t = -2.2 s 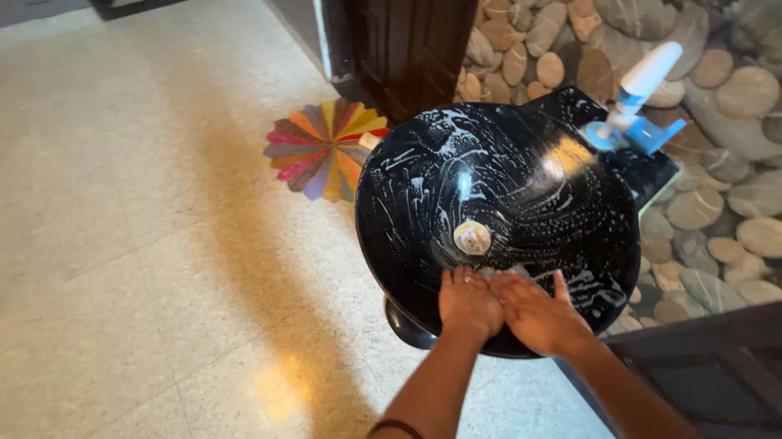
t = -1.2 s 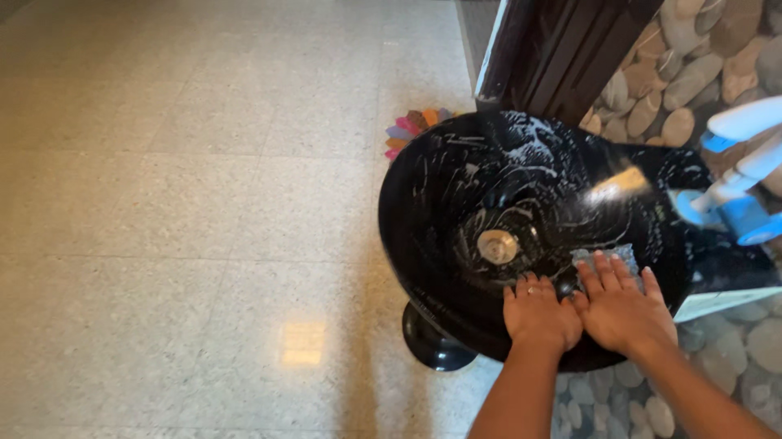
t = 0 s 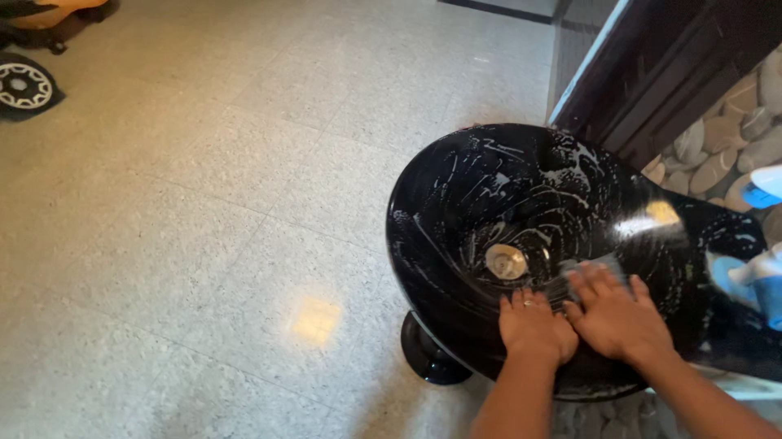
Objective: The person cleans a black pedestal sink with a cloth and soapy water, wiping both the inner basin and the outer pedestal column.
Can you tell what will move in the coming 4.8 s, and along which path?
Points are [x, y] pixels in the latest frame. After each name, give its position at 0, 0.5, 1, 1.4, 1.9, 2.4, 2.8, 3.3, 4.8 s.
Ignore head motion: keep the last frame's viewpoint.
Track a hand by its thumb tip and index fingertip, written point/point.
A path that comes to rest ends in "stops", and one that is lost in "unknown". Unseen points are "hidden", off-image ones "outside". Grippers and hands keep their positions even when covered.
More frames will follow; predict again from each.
grey-blue scrubbing cloth: [591, 274] [613, 294] [471, 265] [610, 307] [668, 222] [666, 206] [674, 269] [658, 300] [527, 300]
left hand: [561, 310]/[535, 288] [555, 314]/[530, 290] [444, 277]/[433, 242] [553, 329]/[519, 296] [632, 293]/[607, 260] [616, 273]/[593, 241] [590, 307]/[568, 281] [579, 333]/[560, 301] [492, 307]/[478, 276]
right hand: [562, 308]/[565, 277] [565, 312]/[592, 284] [453, 282]/[467, 262] [554, 327]/[590, 298] [617, 256]/[644, 215] [607, 235]/[640, 195] [601, 290]/[644, 256] [589, 317]/[621, 285] [496, 311]/[509, 289]

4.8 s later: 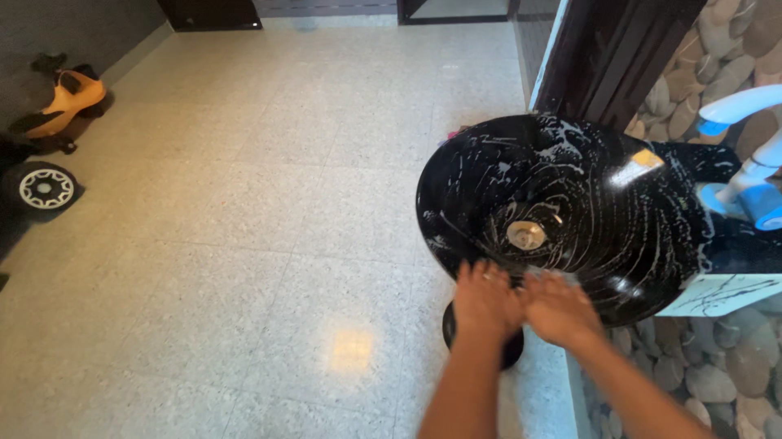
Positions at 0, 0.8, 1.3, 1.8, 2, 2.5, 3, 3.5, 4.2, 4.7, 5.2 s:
grey-blue scrubbing cloth: [550, 279] [588, 296] [524, 293] [520, 285] [565, 304] [503, 288] [531, 321] [506, 298] [478, 247] [476, 249] [475, 268]
left hand: [520, 288]/[502, 266] [549, 306]/[533, 284] [483, 276]/[484, 258] [489, 274]/[496, 254] [520, 301]/[528, 293] [468, 257]/[487, 255] [469, 269]/[493, 275] [475, 255]/[498, 259] [468, 209]/[495, 213] [480, 204]/[504, 211] [468, 241]/[492, 240]
right hand: [525, 294]/[532, 274] [554, 311]/[574, 290] [494, 293]/[516, 285] [497, 286]/[516, 279] [524, 303]/[556, 298] [476, 277]/[500, 282] [495, 296]/[537, 306] [479, 280]/[505, 292] [467, 234]/[487, 248] [475, 227]/[483, 247] [465, 245]/[485, 265]

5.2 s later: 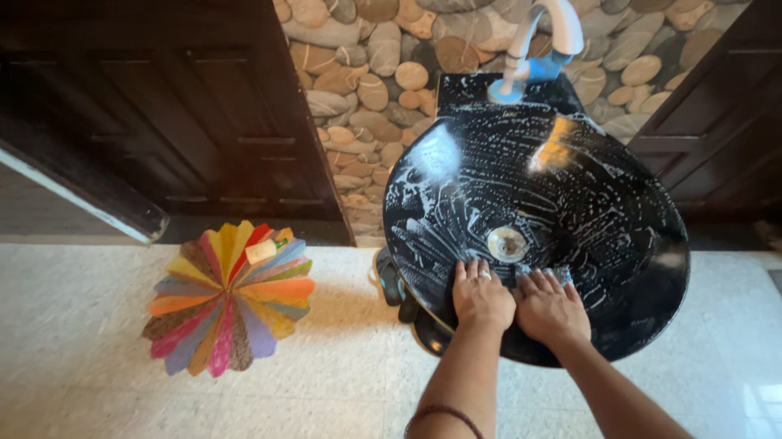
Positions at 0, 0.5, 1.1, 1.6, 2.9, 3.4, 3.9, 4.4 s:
grey-blue scrubbing cloth: [544, 278] [513, 256] [470, 228] [458, 184] [465, 63] [475, 71] [552, 105] [493, 143]
left hand: [508, 286]/[487, 262] [479, 249]/[461, 216] [443, 225]/[436, 180] [426, 172]/[425, 139] [463, 97]/[457, 72] [468, 97]/[461, 73] [523, 142]/[536, 108] [467, 168]/[481, 138]
right hand: [515, 289]/[522, 271] [483, 253]/[494, 248] [454, 234]/[474, 226] [436, 186]/[464, 178] [462, 93]/[463, 65] [462, 101]/[469, 73] [515, 145]/[538, 107] [464, 174]/[484, 142]

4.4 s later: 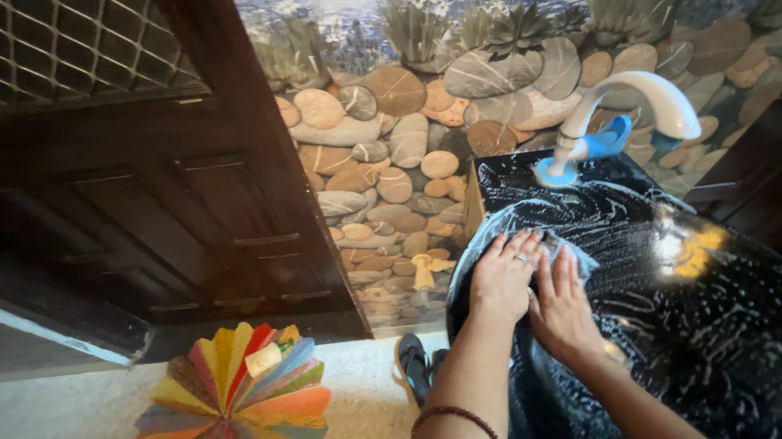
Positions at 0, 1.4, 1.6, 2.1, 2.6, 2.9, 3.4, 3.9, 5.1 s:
grey-blue scrubbing cloth: [562, 255] [581, 390] [551, 360] outside [532, 348] [508, 297] [527, 239] [523, 162] [621, 185]
left hand: [530, 284]/[541, 245] [563, 396]/[534, 353] [528, 386]/[513, 340] outside/[586, 411] [498, 360]/[490, 318] [481, 330]/[477, 286] [503, 246]/[505, 213] [510, 183]/[501, 159] [579, 229]/[589, 190]
right hand: [529, 294]/[549, 253] [564, 393]/[577, 393] [535, 387]/[544, 364] outside/[622, 421] [514, 369]/[523, 346] [497, 335]/[500, 303] [495, 270]/[521, 235] [509, 198]/[517, 163] [585, 228]/[604, 184]

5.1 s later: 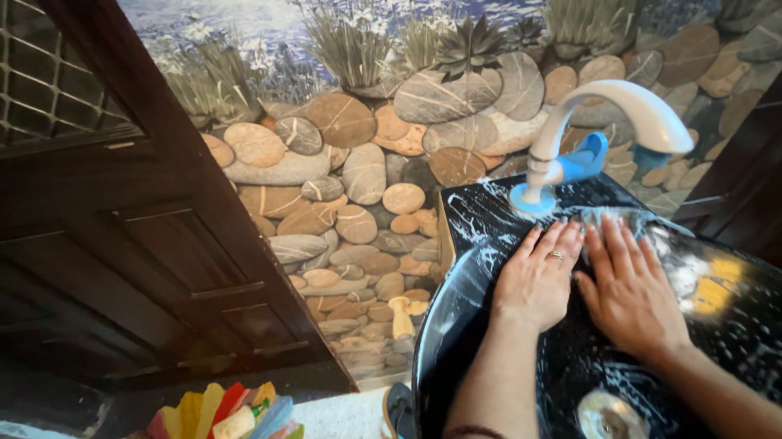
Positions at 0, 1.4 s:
grey-blue scrubbing cloth: [613, 226] [578, 294]
left hand: [571, 275]/[578, 230] [530, 346]/[529, 297]
right hand: [577, 276]/[593, 225] [534, 332]/[559, 287]

